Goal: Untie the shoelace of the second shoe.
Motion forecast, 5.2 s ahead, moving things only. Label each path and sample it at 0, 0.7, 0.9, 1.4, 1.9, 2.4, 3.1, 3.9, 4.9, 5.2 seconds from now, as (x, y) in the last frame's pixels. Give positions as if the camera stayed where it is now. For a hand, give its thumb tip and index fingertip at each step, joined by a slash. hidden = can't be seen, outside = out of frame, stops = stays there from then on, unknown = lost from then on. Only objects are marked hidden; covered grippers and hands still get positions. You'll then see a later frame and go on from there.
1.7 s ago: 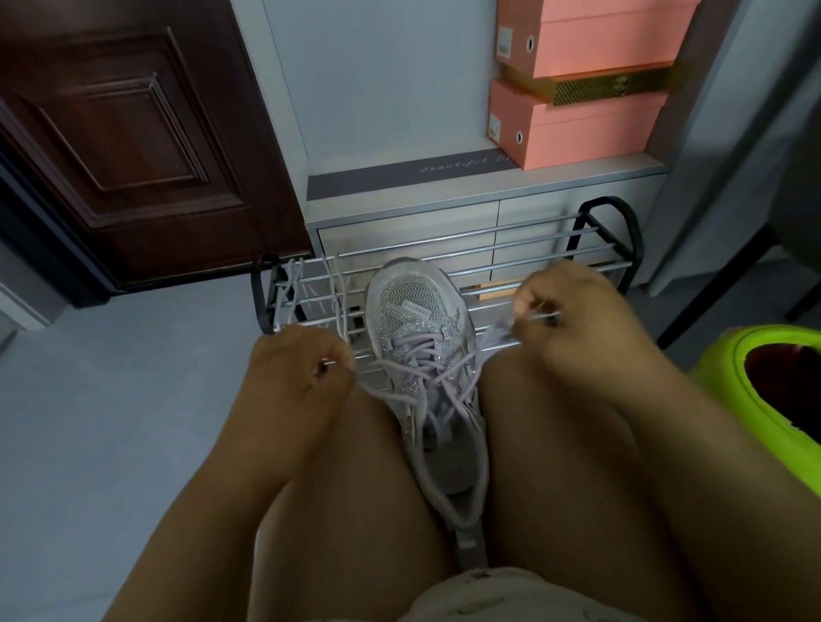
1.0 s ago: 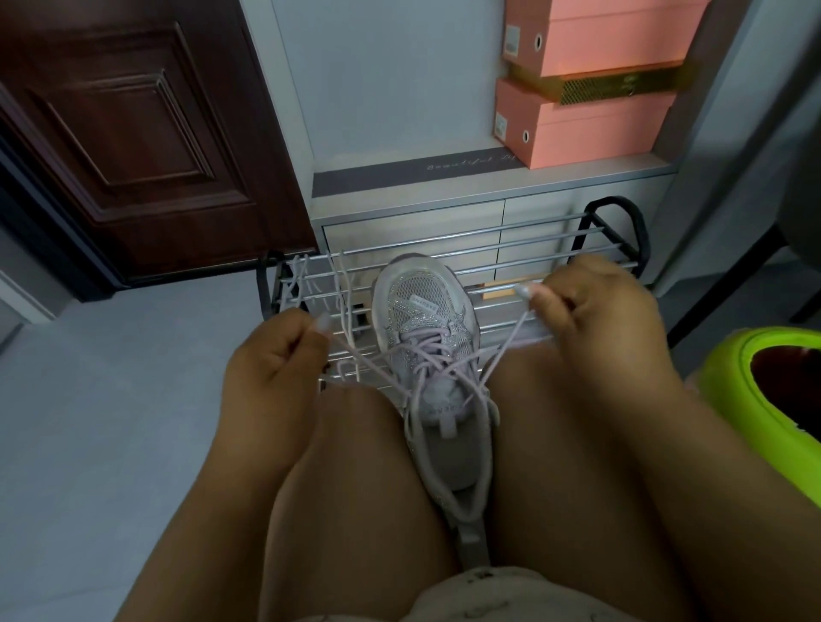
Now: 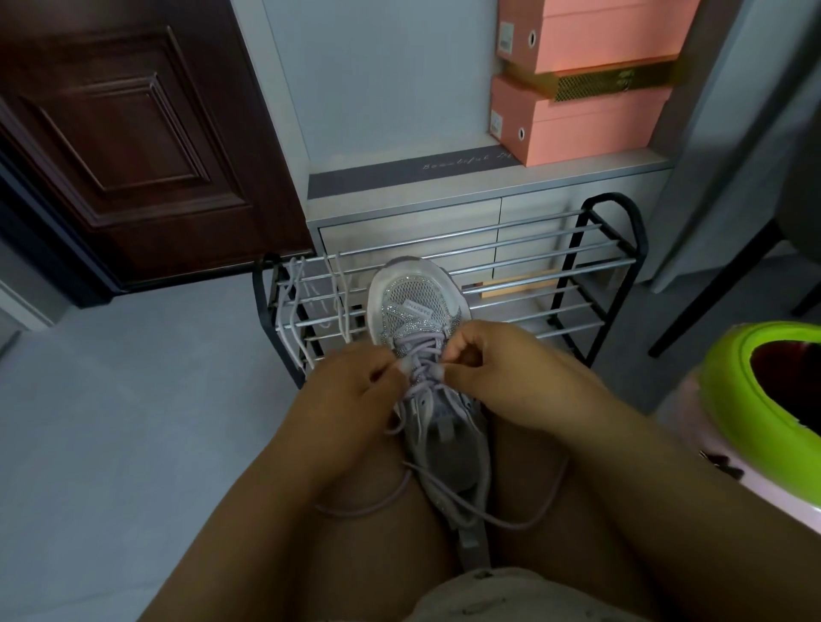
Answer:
pale pink shoelace: (425, 375) (436, 387) (438, 385) (435, 370) (432, 363) (428, 354) (430, 354) (430, 359) (431, 369) (438, 371)
left hand: (405, 350)/(393, 393) (417, 375)/(411, 388) (415, 376)/(413, 360) (345, 332)/(352, 321) (415, 383)/(409, 383) (285, 318)/(307, 334) (376, 329)/(378, 364) (385, 348)/(393, 371) (415, 360)/(411, 380) (417, 376)/(390, 393)
right hand: (431, 366)/(441, 367) (455, 380)/(473, 386) (466, 355)/(478, 349) (515, 320)/(522, 302) (459, 373)/(467, 366) (534, 274)/(537, 294) (472, 325)/(484, 347) (449, 360)/(458, 360) (436, 365)/(456, 368) (464, 372)/(486, 376)

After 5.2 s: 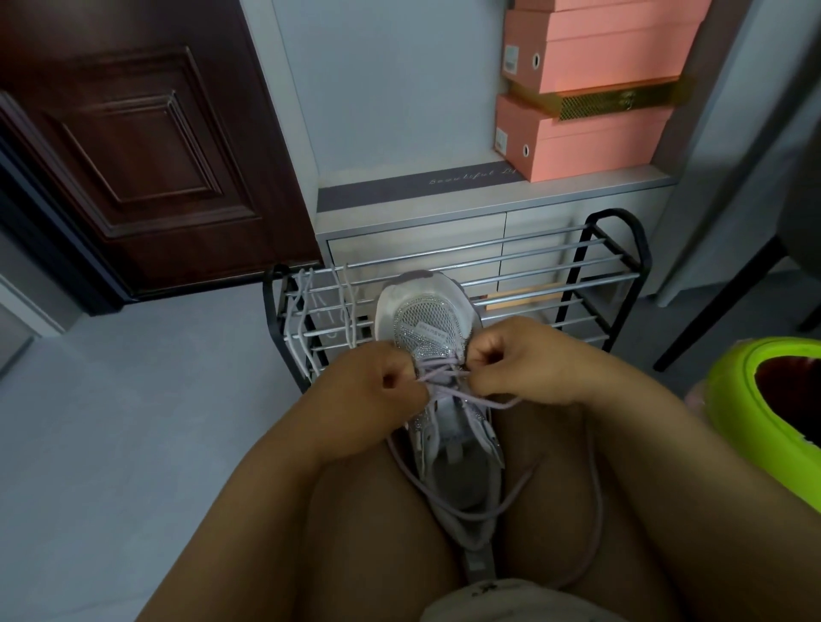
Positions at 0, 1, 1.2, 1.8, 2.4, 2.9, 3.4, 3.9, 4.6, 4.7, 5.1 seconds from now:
pale pink shoelace: (444, 382) (437, 376) (440, 375) (434, 371) (437, 368) (437, 367) (433, 366) (427, 356) (417, 357) (415, 362) (437, 358)
left hand: (424, 387)/(397, 403) (369, 363)/(368, 377) (396, 384)/(391, 403) (365, 365)/(332, 334) (405, 381)/(398, 376) (376, 374)/(374, 369) (391, 354)/(387, 379) (246, 312)/(269, 336) (289, 283)/(301, 313) (348, 306)/(366, 329) (440, 339)/(445, 351)
right hand: (469, 384)/(491, 388) (553, 294)/(564, 289) (484, 368)/(483, 362) (517, 334)/(523, 325) (456, 367)/(477, 371) (493, 337)/(498, 333) (458, 378)/(477, 376) (571, 273)/(574, 293) (430, 360)/(434, 344) (428, 368)/(444, 362) (414, 302)/(437, 316)

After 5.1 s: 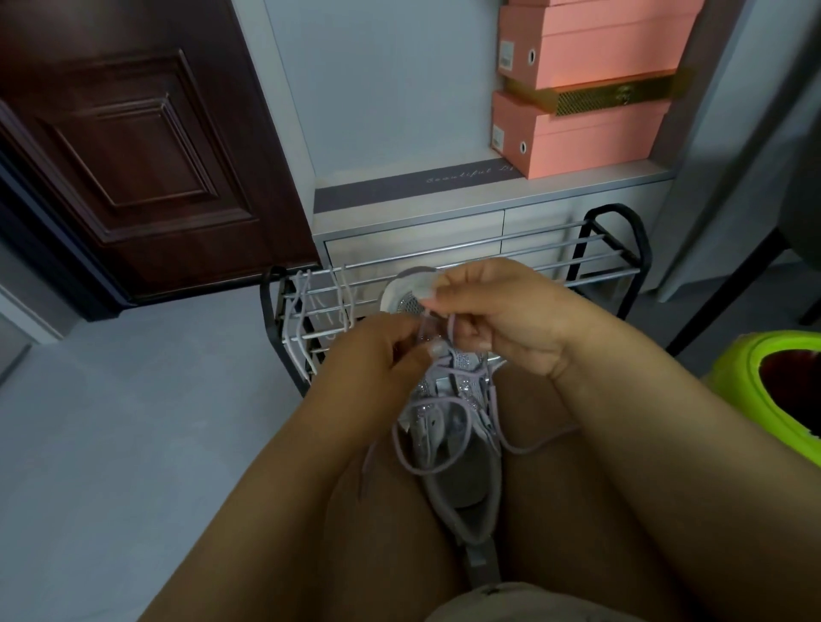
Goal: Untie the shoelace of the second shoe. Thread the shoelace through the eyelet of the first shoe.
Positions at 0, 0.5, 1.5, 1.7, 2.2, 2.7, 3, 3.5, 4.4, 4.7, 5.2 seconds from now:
pale pink shoelace: (436, 359) (416, 310) (432, 292) (446, 256) (426, 245) (457, 228) (424, 227) (448, 204) (512, 267) (530, 302) (686, 299)
left hand: (439, 339)/(445, 352) (403, 221)/(428, 239) (425, 205)/(446, 227) (415, 200)/(442, 229) (418, 191)/(435, 221) (460, 259)/(472, 295) (417, 181)/(435, 207) (450, 150)/(456, 177) (497, 235)/(496, 277) (519, 270)/(508, 302) (591, 270)/(598, 291)
right hand: (412, 302)/(436, 316) (405, 314)/(409, 326) (409, 283)/(415, 313) (447, 211)/(444, 236) (407, 281)/(415, 309) (450, 191)/(441, 220) (399, 297)/(411, 315) (450, 232)/(489, 155) (511, 264)/(523, 265) (523, 283)/(507, 268) (715, 276)/(715, 292)

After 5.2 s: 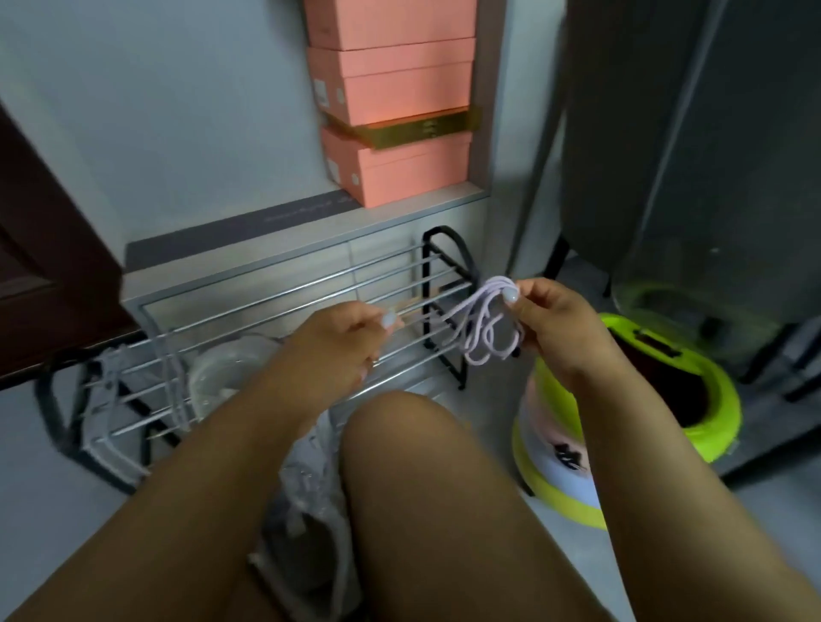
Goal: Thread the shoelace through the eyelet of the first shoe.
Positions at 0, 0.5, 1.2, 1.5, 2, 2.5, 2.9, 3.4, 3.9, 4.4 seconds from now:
pale pink shoelace: (485, 317) (618, 383) hidden hidden hidden hidden hidden hidden hidden hidden
white shoelace: (167, 372) (167, 372) (167, 372) (167, 372) (177, 380) (102, 301) (141, 255) (207, 286) (78, 346) (159, 328)
left hand: (390, 312)/(401, 330) (420, 331)/(438, 339) (207, 359)/(222, 373) (131, 411)/(141, 423) (194, 398)/(204, 391) (39, 246)/(54, 221) (68, 159)/(85, 114) (226, 370)/(243, 386) outside/(21, 191) (108, 213)/(139, 233)
right hand: (502, 293)/(503, 308) (627, 322)/(622, 330) (287, 357)/(304, 366) (207, 444)/(272, 422) (218, 367)/(278, 376) (199, 329)/(244, 351) (75, 297)/(107, 313) (184, 254)/(157, 291) (171, 134)/(158, 190) (115, 177)/(118, 216)

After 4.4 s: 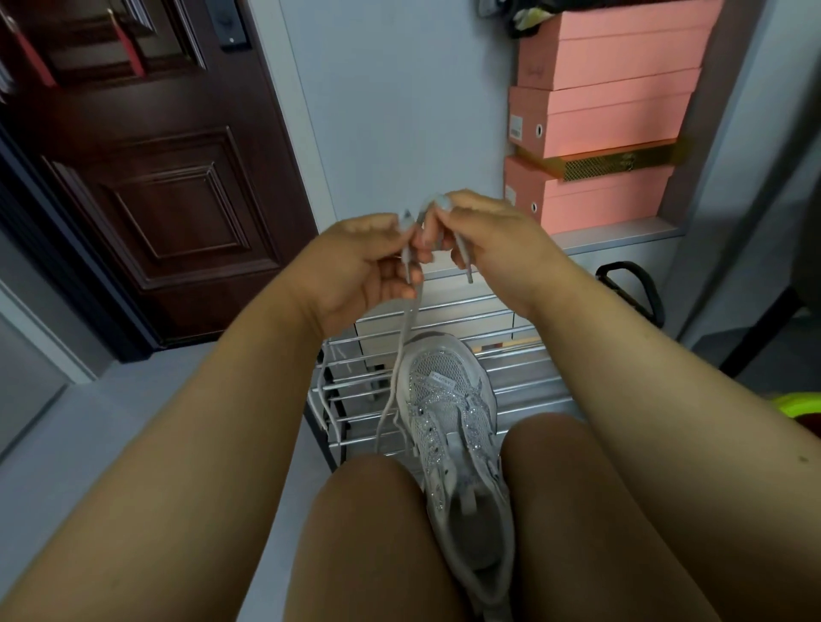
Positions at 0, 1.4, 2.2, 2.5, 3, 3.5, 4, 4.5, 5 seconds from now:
white shoelace: (410, 314) (453, 348) (451, 376) (457, 382) (461, 383) (455, 384) (458, 392) (458, 389) (467, 393)
left hand: (413, 226)/(429, 242) (451, 342)/(468, 372) (438, 391)/(446, 405) (458, 401)/(449, 434) (459, 403)/(462, 412) (464, 414)/(458, 418) (459, 414)/(454, 423) (455, 407)/(451, 427) (468, 400)/(457, 401)
right hand: (432, 202)/(426, 229) (471, 381)/(475, 375) (474, 394)/(469, 386) (470, 393)/(468, 389) (478, 396)/(475, 393) (464, 397)/(456, 396) (466, 418)/(457, 403) (489, 433)/(467, 407) (500, 434)/(468, 408)

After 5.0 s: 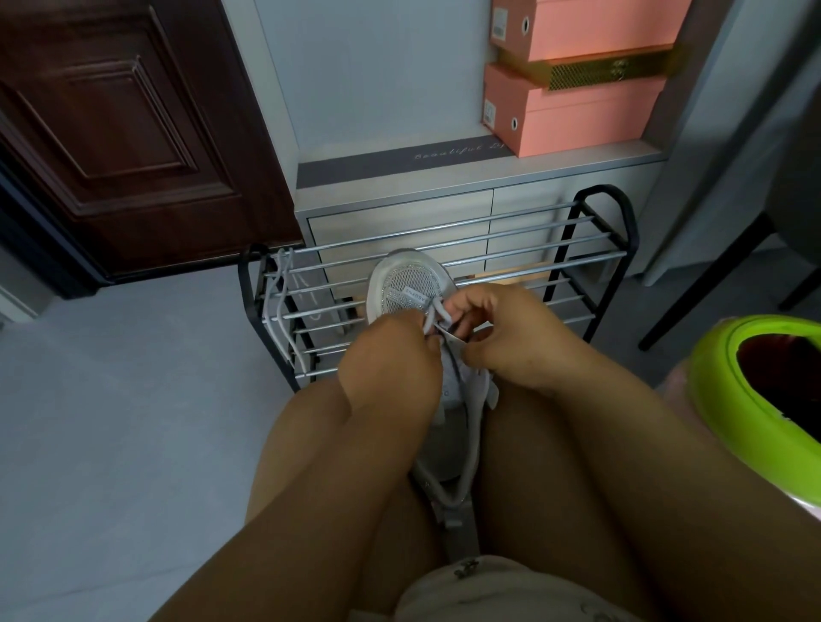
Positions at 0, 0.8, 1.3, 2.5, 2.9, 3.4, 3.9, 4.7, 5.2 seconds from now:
white shoelace: (434, 314) (423, 341) (383, 300) (371, 298) (368, 299) (371, 301) (377, 305) stops
gray sparkly sneaker: (439, 383) (433, 381) (427, 382) (413, 381) stops
left hand: (435, 321)/(423, 323) (426, 389)/(423, 402) (351, 303)/(366, 312) (366, 320)/(371, 316) (362, 323)/(362, 319) (391, 340)/(397, 342) (378, 341)/(370, 351) (369, 335)/(355, 320) (369, 330)/(360, 331)
right hand: (466, 355)/(434, 329) (467, 353)/(452, 317) (445, 356)/(412, 335) (375, 346)/(386, 334) (375, 346)/(382, 330) (379, 333)/(393, 330) (390, 333)/(395, 344) (400, 352)/(394, 324) (400, 351)/(394, 328)

